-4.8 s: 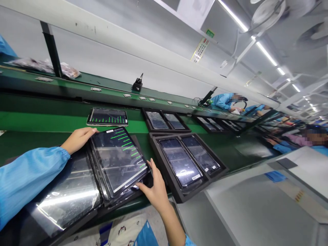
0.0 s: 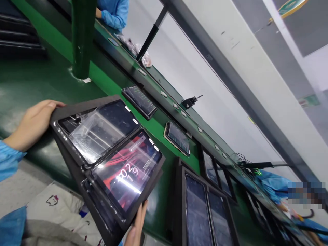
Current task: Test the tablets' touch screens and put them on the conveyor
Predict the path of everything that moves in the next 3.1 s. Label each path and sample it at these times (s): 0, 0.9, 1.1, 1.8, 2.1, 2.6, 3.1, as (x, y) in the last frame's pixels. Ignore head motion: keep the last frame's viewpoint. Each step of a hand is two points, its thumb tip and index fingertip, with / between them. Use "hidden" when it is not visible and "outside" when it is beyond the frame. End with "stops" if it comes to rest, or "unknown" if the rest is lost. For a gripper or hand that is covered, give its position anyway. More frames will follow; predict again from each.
left hand: (55, 104)/(65, 108) (70, 118)/(70, 110) (67, 120)/(72, 115) (69, 146)/(82, 133) (101, 145)/(111, 139) (92, 134)/(96, 123) (96, 133)/(100, 123)
right hand: (135, 223)/(146, 203) (155, 198)/(157, 187) (155, 196)/(155, 187) (172, 148)/(163, 144) (171, 149)/(162, 146) stops

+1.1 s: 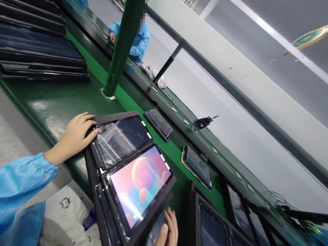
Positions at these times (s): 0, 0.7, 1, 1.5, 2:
left hand: (93, 130)/(97, 126) (93, 151)/(103, 142) (117, 155)/(125, 150) (110, 143)/(115, 134) (114, 144)/(118, 135)
right hand: (162, 224)/(162, 211) (183, 169)/(173, 164) (181, 170)/(171, 166) stops

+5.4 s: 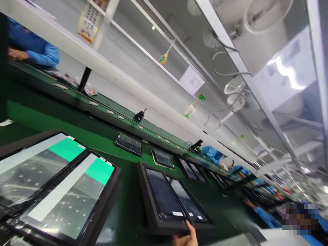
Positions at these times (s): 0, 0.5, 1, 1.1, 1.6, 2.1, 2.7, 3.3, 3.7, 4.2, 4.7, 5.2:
black foam tray with two tablets: (49, 186) (49, 186) (49, 186) (49, 186) (49, 186) (60, 182) (39, 187) (41, 188) (49, 186) (47, 185) (49, 184) (54, 184)
black foam tray with two tablets: (174, 197) (127, 156) (70, 107) (68, 107) (66, 129) stops

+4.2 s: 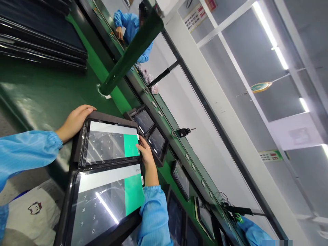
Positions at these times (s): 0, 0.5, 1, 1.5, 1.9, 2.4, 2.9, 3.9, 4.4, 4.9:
left hand: (91, 108)/(96, 110) (91, 108)/(96, 110) (96, 139)/(104, 141) (89, 142)/(98, 137) (87, 145)/(96, 141) (89, 128)/(99, 124) (89, 124)/(98, 122) stops
right hand: (136, 145)/(138, 136) (136, 146)/(138, 136) (140, 142)/(138, 137) (141, 141)/(138, 138) (128, 141)/(123, 137) (143, 143)/(138, 139) (130, 136)/(127, 130) (127, 140)/(123, 139) (128, 141)/(125, 134) (138, 145)/(143, 138)

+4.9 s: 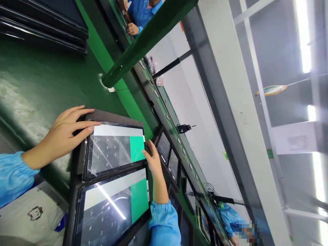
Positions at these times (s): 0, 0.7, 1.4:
right hand: (144, 149)/(148, 139) (114, 150)/(108, 139) (147, 150)/(145, 144)

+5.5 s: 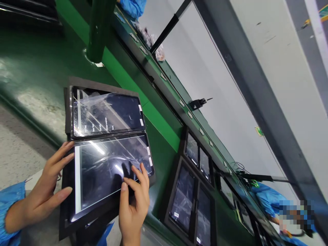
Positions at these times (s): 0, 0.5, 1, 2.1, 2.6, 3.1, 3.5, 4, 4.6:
black foam tray with two tablets: (109, 137) (110, 135) (110, 135) (111, 135) (121, 140) (160, 117) (173, 110) stops
black foam tray with two tablets: hidden hidden hidden hidden (127, 148) (127, 148) (127, 148) (127, 148) (115, 150)
left hand: (70, 179)/(73, 154) (68, 178)/(82, 159) (78, 157)/(91, 136) (60, 143)/(59, 118) (77, 154)/(90, 137) (135, 122)/(136, 118) (151, 120)/(150, 117) (102, 135)/(121, 131) (90, 110)/(84, 102)
right hand: (126, 186)/(122, 180) (112, 208)/(108, 200) (107, 214)/(103, 214) (146, 188)/(156, 176) unknown

